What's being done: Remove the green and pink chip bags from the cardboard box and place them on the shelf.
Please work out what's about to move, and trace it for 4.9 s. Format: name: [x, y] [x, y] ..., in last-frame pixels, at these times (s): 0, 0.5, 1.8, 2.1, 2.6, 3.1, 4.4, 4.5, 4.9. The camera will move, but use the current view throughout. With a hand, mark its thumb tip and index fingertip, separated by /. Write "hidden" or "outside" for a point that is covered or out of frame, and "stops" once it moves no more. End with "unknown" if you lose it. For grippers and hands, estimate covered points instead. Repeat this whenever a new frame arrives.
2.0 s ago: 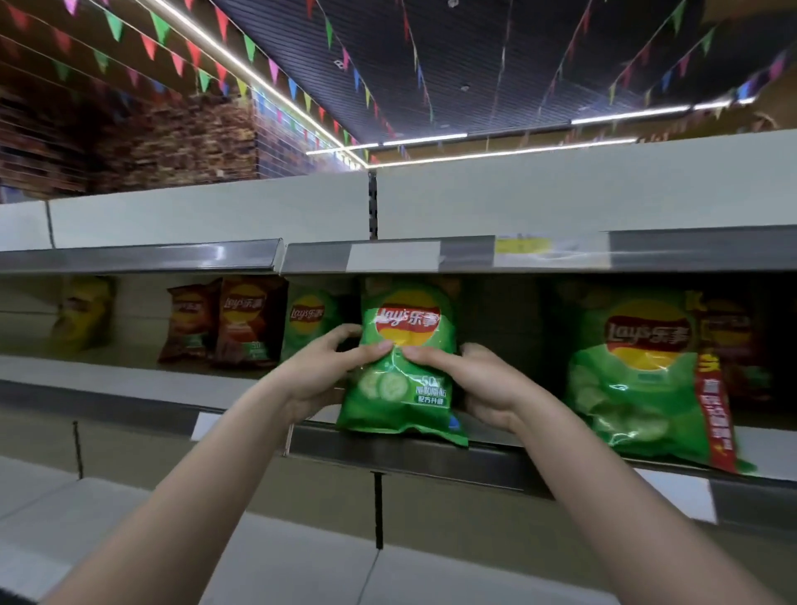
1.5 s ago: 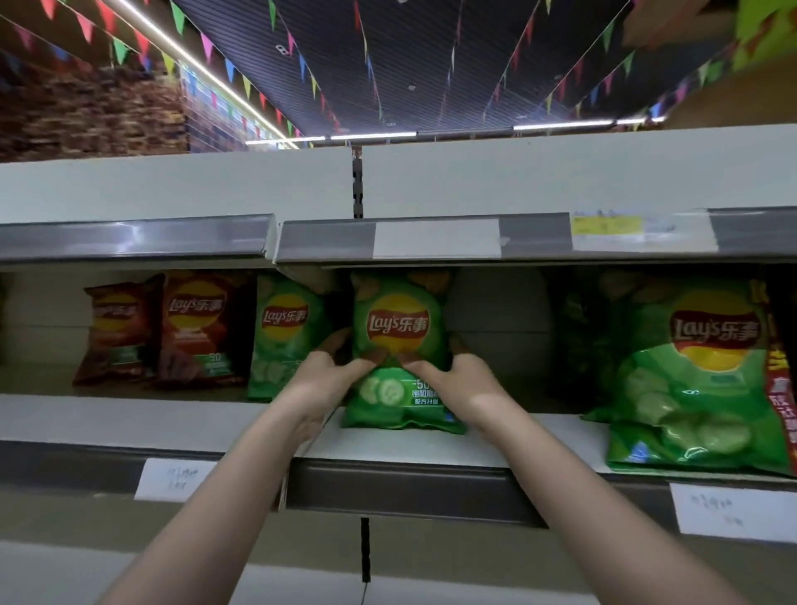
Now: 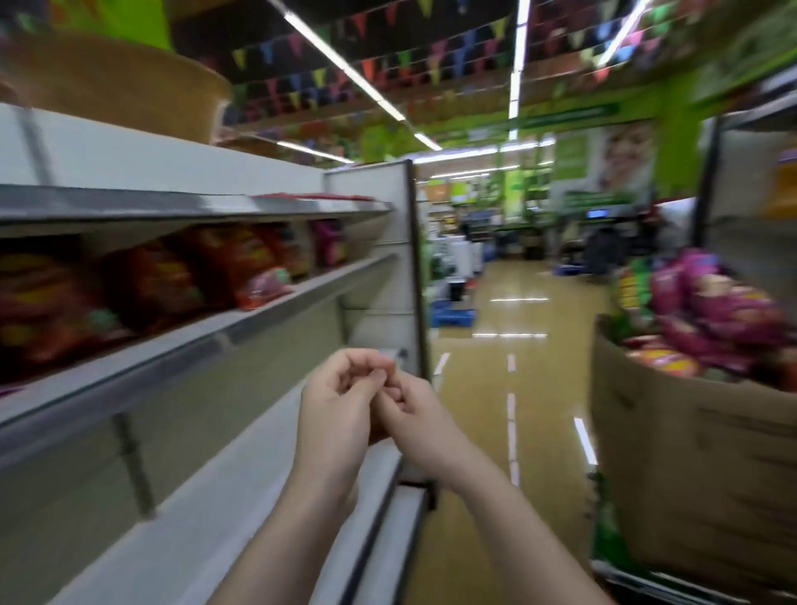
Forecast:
large green Lay's chip bag with red stripe: hidden [647, 270] [611, 290] [599, 270] [563, 257] [543, 280] [330, 328] [320, 354] [128, 555]
pink Lay's chip bag: hidden [658, 284] [658, 284] [647, 290] [628, 300] [615, 291] [413, 353] [404, 392] [306, 433]
left hand: [379, 375]/[390, 371] [622, 333]/[637, 331] [581, 299]/[585, 297] [606, 265]/[583, 288] [584, 258]/[542, 254] [558, 279]/[520, 274] [342, 356]/[324, 340] [328, 385]/[308, 371] [180, 523]/[75, 550]
right hand: [372, 390]/[354, 399] [656, 333]/[654, 346] [625, 301]/[625, 309] [615, 269]/[616, 272] [632, 297]/[633, 305] [617, 271]/[616, 280] [424, 341]/[384, 276] [413, 377]/[349, 328] [287, 412]/[274, 403]

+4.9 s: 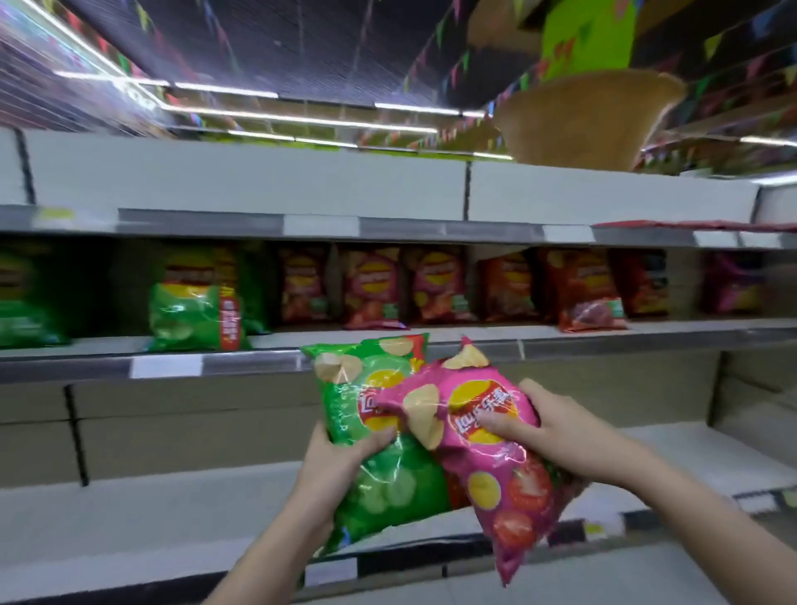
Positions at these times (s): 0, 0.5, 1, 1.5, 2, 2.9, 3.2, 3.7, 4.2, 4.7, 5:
large green Lay's chip bag with red stripe: [374, 437] [221, 385] [131, 355] [83, 340] [53, 324] [144, 282] [161, 278] [151, 289] stops
pink Lay's chip bag: [492, 449] [339, 326] [313, 294] [304, 288] stops
left hand: [402, 443]/[368, 419] [205, 376]/[207, 364] [81, 367]/[125, 352] [47, 329]/[80, 324] [40, 303]/[58, 310] [110, 297]/[97, 262] [107, 320]/[128, 274] [113, 330]/[128, 335] [119, 316]/[130, 313] [194, 343]/[197, 346] [317, 395]/[313, 400]
right hand: [477, 420]/[494, 413] [322, 293]/[356, 314] [324, 300]/[340, 300] [232, 285]/[247, 281] outside/[37, 279] [133, 311]/[131, 268] [155, 290]/[166, 275] [109, 315]/[111, 304] [166, 313]/[178, 308] [223, 356]/[218, 362] [306, 391]/[333, 428]

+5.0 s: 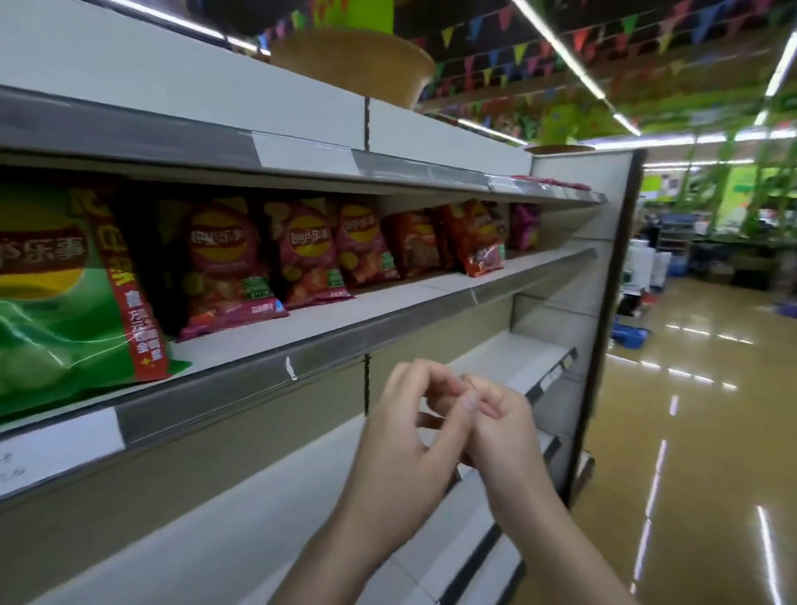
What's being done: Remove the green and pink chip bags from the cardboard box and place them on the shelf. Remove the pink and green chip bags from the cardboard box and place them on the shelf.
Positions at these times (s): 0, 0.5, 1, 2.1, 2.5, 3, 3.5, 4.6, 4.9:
left hand: [475, 392]/[473, 400] [157, 438]/[112, 460] outside outside outside outside outside outside outside
right hand: [427, 396]/[447, 429] [21, 466]/outside outside outside outside outside outside outside outside

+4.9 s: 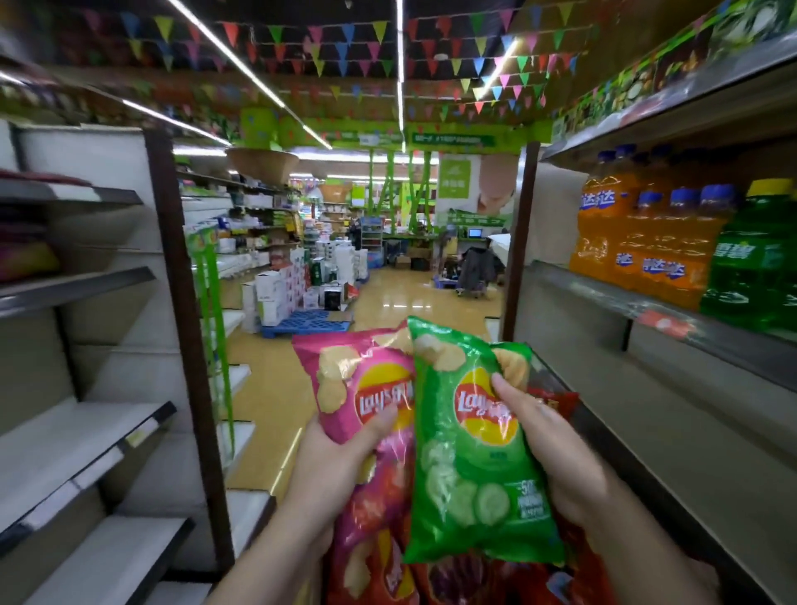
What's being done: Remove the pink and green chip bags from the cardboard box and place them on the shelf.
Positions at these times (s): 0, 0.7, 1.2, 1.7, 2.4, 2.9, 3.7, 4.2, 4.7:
small green Lay's chip bag: [476, 443] outside hidden hidden hidden hidden hidden hidden hidden

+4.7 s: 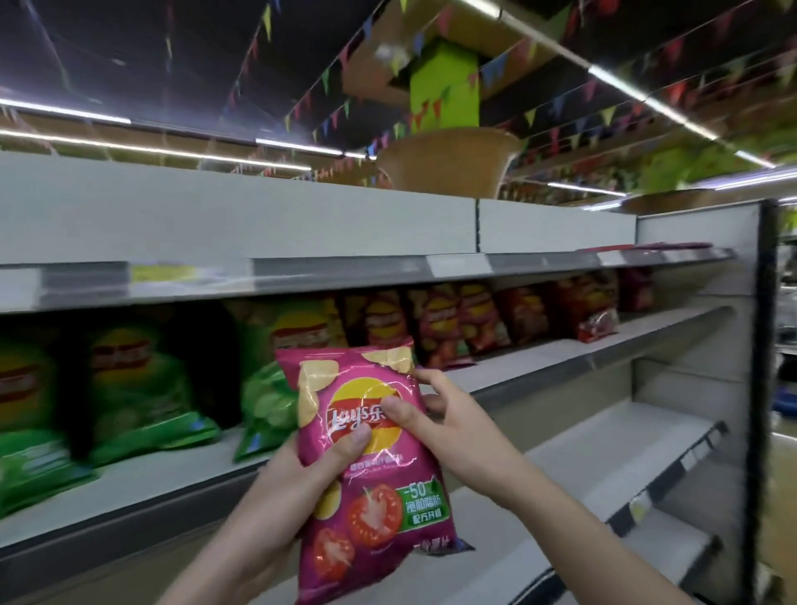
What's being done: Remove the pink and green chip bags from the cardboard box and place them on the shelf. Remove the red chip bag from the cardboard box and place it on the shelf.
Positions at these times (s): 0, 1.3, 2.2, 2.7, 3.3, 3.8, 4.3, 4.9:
pink Lay's tomato chip bag: [367, 464] [492, 318] hidden hidden hidden hidden hidden hidden
left hand: [376, 441]/[373, 424] [497, 331]/[460, 322] outside outside outside outside outside outside
right hand: [380, 401]/[393, 369] [513, 347]/[503, 315] outside outside outside outside outside outside

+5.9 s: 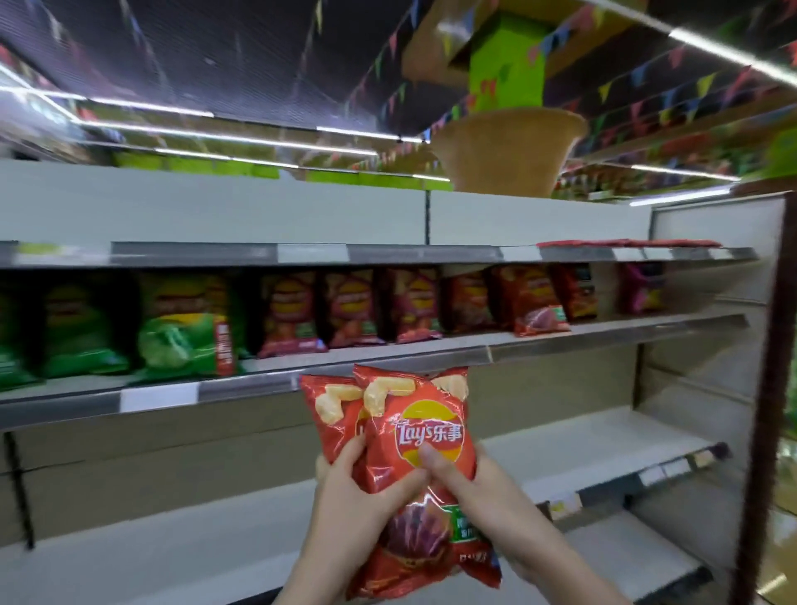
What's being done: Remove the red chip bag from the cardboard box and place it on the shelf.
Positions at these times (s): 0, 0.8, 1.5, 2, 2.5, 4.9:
red Lay's chip bag: [334, 412] [447, 352] [483, 316] [479, 318] [476, 320] [439, 324]
red Lay's chip bag: [421, 474] [518, 346] [470, 311] [474, 308] stops
red Lay's chip bag: [533, 299] [533, 299] [533, 299] [533, 299] [559, 296] [532, 281]
left hand: [432, 469]/[371, 420] [449, 349]/[449, 329] [494, 313]/[473, 298] unknown
right hand: [417, 448]/[421, 439] [517, 313]/[536, 329] [480, 302]/[489, 297] [495, 289]/[506, 295] [547, 306]/[569, 296] [434, 348]/[448, 287]

